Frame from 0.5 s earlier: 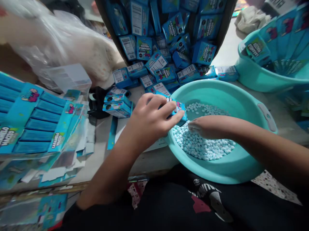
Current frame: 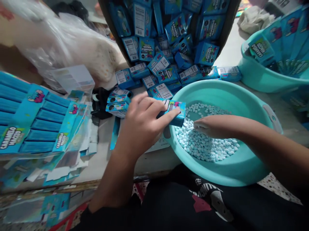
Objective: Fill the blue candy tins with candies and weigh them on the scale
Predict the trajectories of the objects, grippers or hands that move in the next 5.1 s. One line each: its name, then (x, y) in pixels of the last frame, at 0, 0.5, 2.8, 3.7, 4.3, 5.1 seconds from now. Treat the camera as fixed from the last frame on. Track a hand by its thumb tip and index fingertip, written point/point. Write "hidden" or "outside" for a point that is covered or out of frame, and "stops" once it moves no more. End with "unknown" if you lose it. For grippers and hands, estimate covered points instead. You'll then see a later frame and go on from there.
blue candy tin: (169, 112) hidden hidden (137, 111) (140, 119) (141, 125)
right hand: (196, 129)/(202, 133) (192, 125)/(185, 107) unknown

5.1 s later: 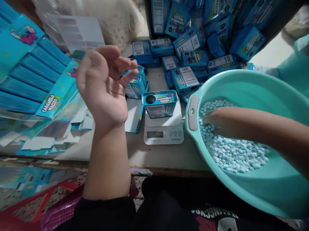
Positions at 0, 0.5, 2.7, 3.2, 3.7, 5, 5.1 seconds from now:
blue candy tin: (160, 104) (160, 104) (160, 104) (160, 104) (128, 88) (134, 91) (134, 87)
blue candy tin: (184, 79) (184, 79) (184, 79) (184, 79) (184, 79) (175, 73) (180, 54)
left hand: (98, 57)/(115, 53) (94, 46)/(121, 56) (117, 56)/(127, 69) (160, 97)/(160, 79) (132, 89)/(126, 75) (142, 87)/(130, 73) (141, 86)/(123, 69)

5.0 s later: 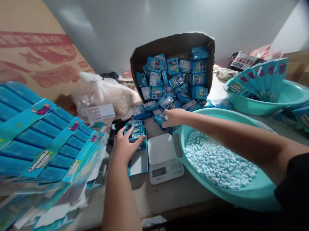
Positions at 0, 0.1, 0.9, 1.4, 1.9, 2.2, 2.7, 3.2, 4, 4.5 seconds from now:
blue candy tin: (163, 119) (161, 111) (194, 119) (190, 117) (191, 118) (188, 118) (197, 121) (200, 121) (203, 127) (198, 128)
left hand: (143, 135)/(134, 127) (142, 134)/(129, 127) (202, 121)/(193, 122) (198, 116)/(190, 119) (199, 117)/(191, 120) (198, 119)/(189, 120) (203, 124)/(195, 124) (208, 123)/(200, 119) (215, 133)/(206, 124) (207, 134)/(198, 123)
right hand: (162, 126)/(164, 114) (163, 118)/(163, 107) (214, 176)/(197, 165) (208, 142)/(198, 141) (195, 143)/(191, 140) (191, 160)/(188, 159) (194, 147)/(196, 160) unknown

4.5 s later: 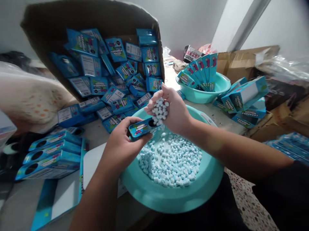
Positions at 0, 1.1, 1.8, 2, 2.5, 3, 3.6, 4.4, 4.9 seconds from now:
blue candy tin: (142, 129) (141, 128) (140, 126) (130, 121) (129, 121) (136, 121) (126, 120) (151, 136) (148, 132)
handful of pale blue candies: hidden hidden hidden hidden hidden hidden (152, 139) (164, 109) (161, 108)
left hand: (152, 135)/(143, 123) (149, 132)/(139, 123) (144, 130)/(137, 122) (135, 125)/(125, 117) (136, 125)/(126, 115) (138, 127)/(129, 116) (132, 122)/(118, 115) (152, 142)/(151, 130) (150, 139)/(144, 125)
right hand: (162, 77)/(155, 99) (163, 123)/(171, 126) unknown

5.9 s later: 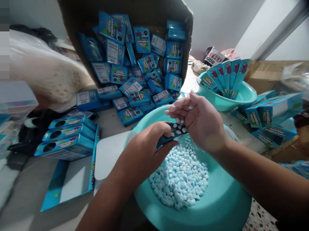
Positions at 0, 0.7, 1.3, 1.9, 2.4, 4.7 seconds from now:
blue candy tin: (173, 133) (169, 128) (157, 127) (159, 128) (159, 126) (96, 151)
left hand: (173, 141)/(167, 135) (171, 138)/(173, 130) (164, 131)/(156, 114) (166, 133)/(159, 113) (165, 132)/(156, 113) (10, 118)/(63, 118)
right hand: (189, 87)/(178, 103) (183, 87)/(161, 111) (169, 117)/(166, 123) (174, 113)/(165, 113) (172, 115)/(170, 118) (166, 158)/(163, 161)

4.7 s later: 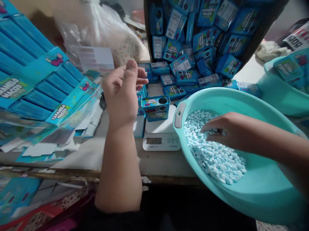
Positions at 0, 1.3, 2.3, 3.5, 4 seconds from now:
left hand: (134, 60)/(145, 75) (149, 69)/(158, 93) (147, 65)/(158, 91) (142, 62)/(154, 81) (139, 62)/(153, 81)
right hand: (207, 136)/(202, 138) (167, 100)/(161, 99) (164, 101)/(159, 98) (193, 116)/(189, 114) (212, 166)/(199, 159)

